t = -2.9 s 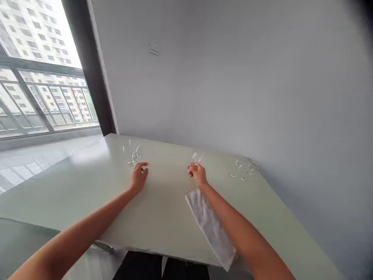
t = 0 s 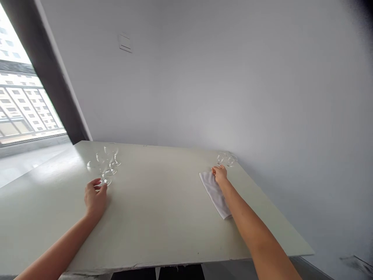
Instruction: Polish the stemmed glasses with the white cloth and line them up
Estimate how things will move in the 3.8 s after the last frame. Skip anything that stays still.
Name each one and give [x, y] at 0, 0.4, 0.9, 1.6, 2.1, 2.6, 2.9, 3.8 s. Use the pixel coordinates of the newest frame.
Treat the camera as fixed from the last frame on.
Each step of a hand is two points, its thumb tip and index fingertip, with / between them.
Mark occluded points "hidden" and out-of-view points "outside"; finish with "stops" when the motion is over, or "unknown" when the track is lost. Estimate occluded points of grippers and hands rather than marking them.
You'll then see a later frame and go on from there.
white cloth: [214, 194] [214, 194] [214, 194] [214, 194] [214, 194] [214, 194] [214, 194] [207, 191]
clear stemmed glass: hidden [190, 161] [142, 191] [85, 191] [84, 186] stops
clear stemmed glass: [231, 161] [231, 161] [231, 161] [231, 161] [231, 161] [218, 162] [180, 168] [77, 205]
left hand: [106, 184]/[100, 180] [108, 185]/[107, 180] [148, 197]/[148, 192] [98, 192]/[95, 190] [89, 199]/[78, 189] [75, 206]/[65, 198] [105, 203]/[106, 196] [90, 207]/[88, 207]

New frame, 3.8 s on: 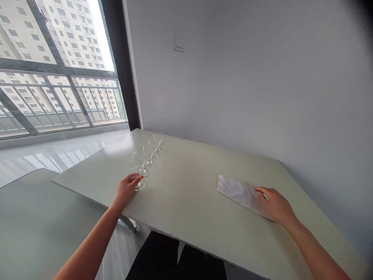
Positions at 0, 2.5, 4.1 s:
white cloth: [244, 196] [253, 174] [273, 189]
right hand: [259, 193]/[254, 191] [245, 180]/[247, 174] [261, 191]/[267, 188]

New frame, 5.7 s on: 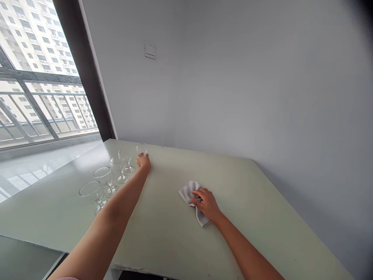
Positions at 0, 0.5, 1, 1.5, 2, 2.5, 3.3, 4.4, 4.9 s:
white cloth: [194, 199] [202, 195] [193, 198] [182, 202] [187, 203] [187, 198] [192, 199] [188, 200] [208, 178]
clear stemmed glass: [142, 151] [176, 166] [181, 177] [185, 184] [189, 188] [189, 185] [191, 190] [188, 190] [185, 178]
left hand: [146, 152]/[143, 152] [176, 172]/[177, 172] [177, 181]/[174, 172] [182, 188]/[182, 178] [179, 190]/[187, 179] [182, 186]/[187, 176] [183, 192]/[181, 193] [182, 190]/[181, 187] [177, 183]/[173, 189]
right hand: [191, 199]/[190, 194] [203, 189]/[203, 191] unknown

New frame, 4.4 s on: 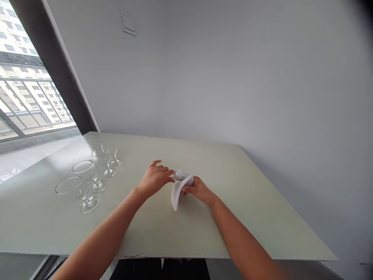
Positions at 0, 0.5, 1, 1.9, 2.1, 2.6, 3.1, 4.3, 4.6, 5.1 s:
white cloth: [181, 187] [199, 164] [192, 178] [176, 181] [172, 190] [178, 194] [178, 194] [178, 194] [178, 194] [173, 188]
clear stemmed glass: [181, 177] [176, 166] [190, 183] [176, 162] [151, 151] [187, 170] [219, 156] [233, 154] [237, 154] [237, 154]
left hand: [174, 178]/[173, 176] [169, 172]/[165, 178] [184, 187]/[181, 183] [173, 168]/[176, 168] [156, 158]/[159, 157] [182, 180]/[183, 173] [179, 176]/[180, 176] [149, 162]/[141, 157] [128, 155]/[111, 158] [125, 151]/[111, 153]
right hand: [182, 188]/[179, 188] [195, 174]/[191, 166] [193, 169]/[191, 176] [176, 183]/[171, 180] [172, 190]/[170, 188] [175, 180]/[172, 177] [210, 161]/[211, 161] unknown

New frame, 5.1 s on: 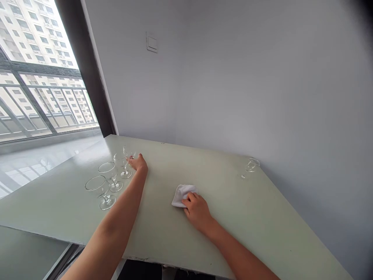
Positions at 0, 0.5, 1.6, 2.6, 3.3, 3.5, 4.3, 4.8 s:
white cloth: [183, 195] [205, 191] [192, 186] [198, 185] [198, 189] [200, 187] [203, 179] [186, 192]
clear stemmed glass: [131, 158] [172, 161] [191, 179] [197, 178] [196, 183] [198, 181] [192, 179] [193, 171]
left hand: [140, 155]/[128, 155] [173, 167]/[169, 161] [184, 180]/[186, 176] [188, 181]/[190, 175] [187, 183]/[186, 186] [189, 185]/[189, 183] [185, 184]/[183, 188] [186, 179]/[186, 179]
right hand: [184, 206]/[181, 205] [216, 177]/[213, 179] [193, 186]/[189, 187] [200, 183]/[194, 183] [196, 194]/[194, 192] [199, 188]/[196, 189] [190, 183]/[185, 179] [191, 177]/[180, 175]

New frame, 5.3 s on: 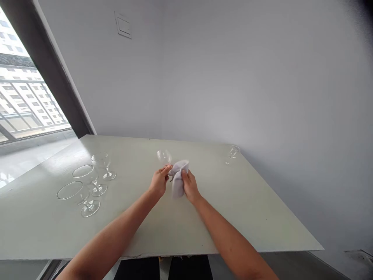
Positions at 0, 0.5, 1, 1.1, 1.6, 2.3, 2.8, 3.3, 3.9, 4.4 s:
white cloth: [179, 177] [176, 195] [176, 195] [176, 195] [176, 195] [166, 187] [178, 171] [180, 183] [182, 196] [184, 198]
clear stemmed glass: [164, 160] [163, 153] [211, 155] [217, 155] [223, 155] stops
clear stemmed glass: [104, 166] [104, 166] [104, 166] [104, 166] [104, 166] [105, 164] [165, 166] [174, 182] [180, 196] [181, 199]
left hand: [173, 166]/[174, 172] [166, 162]/[166, 164] [182, 181]/[185, 175] [175, 180]/[178, 176] [143, 179]/[136, 172] [117, 163]/[105, 164] [158, 172]/[160, 172] [168, 185]/[168, 184] [175, 196]/[171, 199] [172, 198]/[170, 204]
right hand: [180, 173]/[175, 171] [176, 176]/[177, 169] [205, 159]/[206, 159] [212, 159]/[213, 158] [218, 159]/[221, 157] [159, 200]/[161, 193] [184, 166]/[180, 170] [177, 190]/[174, 186] [180, 210]/[177, 198] [184, 210]/[178, 198]

